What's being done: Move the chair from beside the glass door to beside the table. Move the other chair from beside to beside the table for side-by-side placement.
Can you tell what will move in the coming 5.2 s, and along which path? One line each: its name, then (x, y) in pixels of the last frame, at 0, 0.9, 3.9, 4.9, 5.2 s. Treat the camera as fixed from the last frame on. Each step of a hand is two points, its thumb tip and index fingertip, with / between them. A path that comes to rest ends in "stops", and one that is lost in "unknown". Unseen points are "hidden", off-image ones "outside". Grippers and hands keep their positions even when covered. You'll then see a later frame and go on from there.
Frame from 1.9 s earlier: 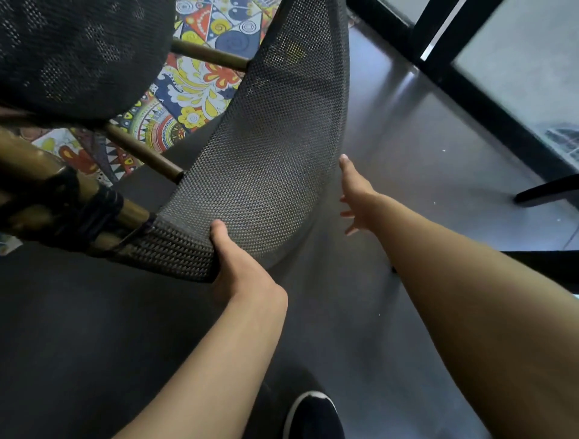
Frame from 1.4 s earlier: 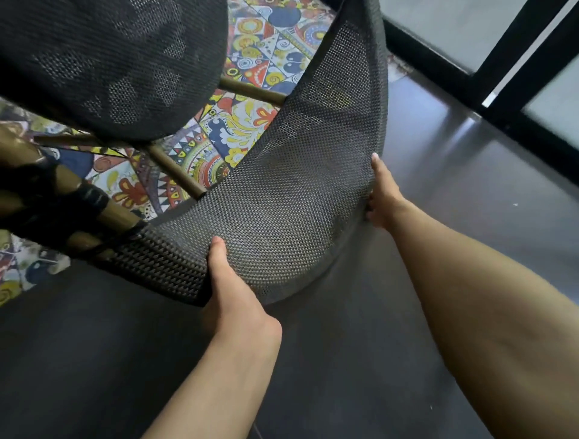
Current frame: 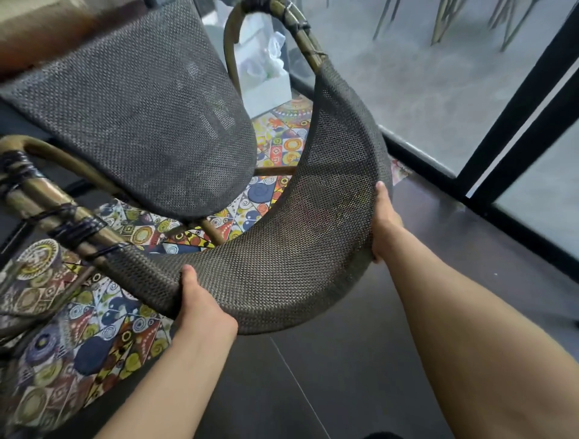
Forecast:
dark mesh armchair with bamboo-style frame: (213, 181) (199, 177) (136, 152) (146, 132) (146, 132)
left hand: (191, 254)/(204, 281) (13, 225)/(65, 292) outside unknown
right hand: (379, 178)/(379, 219) (380, 108)/(387, 186) outside outside unknown

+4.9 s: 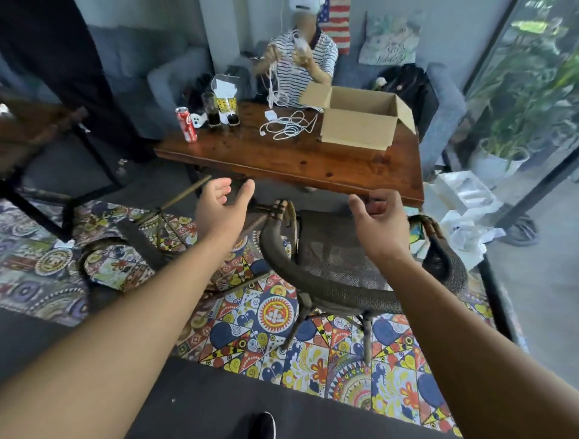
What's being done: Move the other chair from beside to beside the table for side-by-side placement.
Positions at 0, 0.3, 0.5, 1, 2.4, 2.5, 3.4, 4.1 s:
dark mesh armchair with bamboo-style frame: (145, 249) (145, 249) (145, 249) (145, 249) (119, 367) (122, 364) (128, 366) (81, 364)
left hand: (250, 179)/(232, 180) (155, 203)/(141, 209) (86, 232)/(75, 240) (68, 300)/(62, 311) (108, 369)/(110, 373) (114, 366)/(119, 372) (124, 372)/(132, 374) (63, 381)/(70, 393)
right hand: (353, 192)/(367, 194) (276, 197)/(290, 199) (216, 215)/(232, 215) (158, 283)/(168, 281) (140, 373)/(150, 359) (141, 372)/(151, 358) (139, 368)/(150, 355) (113, 366)/(124, 360)

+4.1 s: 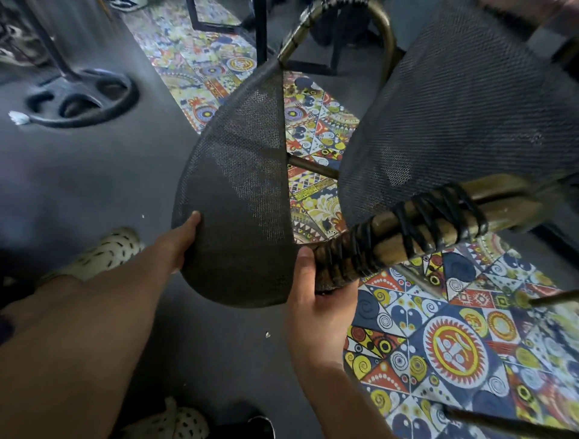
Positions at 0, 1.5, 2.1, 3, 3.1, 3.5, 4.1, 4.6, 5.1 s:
dark mesh armchair with bamboo-style frame: (366, 172) (325, 162) (375, 144) (392, 148) (396, 148) (427, 151) (456, 147) (456, 145) (462, 131)
left hand: (203, 210)/(196, 231) outside outside outside outside outside outside outside outside
right hand: (303, 248)/(311, 251) outside outside outside outside outside outside outside outside

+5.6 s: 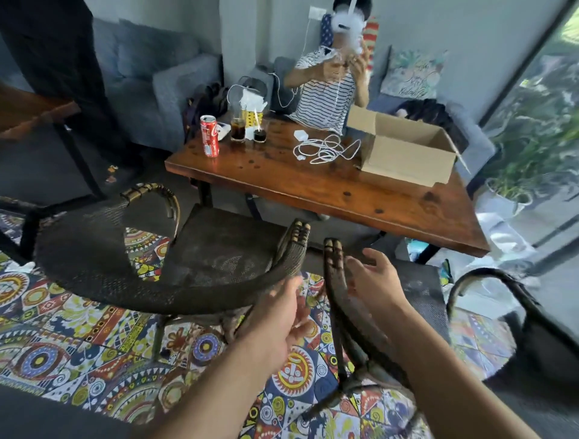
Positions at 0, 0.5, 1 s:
dark mesh armchair with bamboo-style frame: (430, 317) (430, 317) (432, 332)
left hand: (301, 278)/(305, 298) (461, 331)/(435, 322) outside/(474, 355)
right hand: (348, 257)/(358, 249) (525, 344)/(528, 338) (562, 399)/(574, 385)

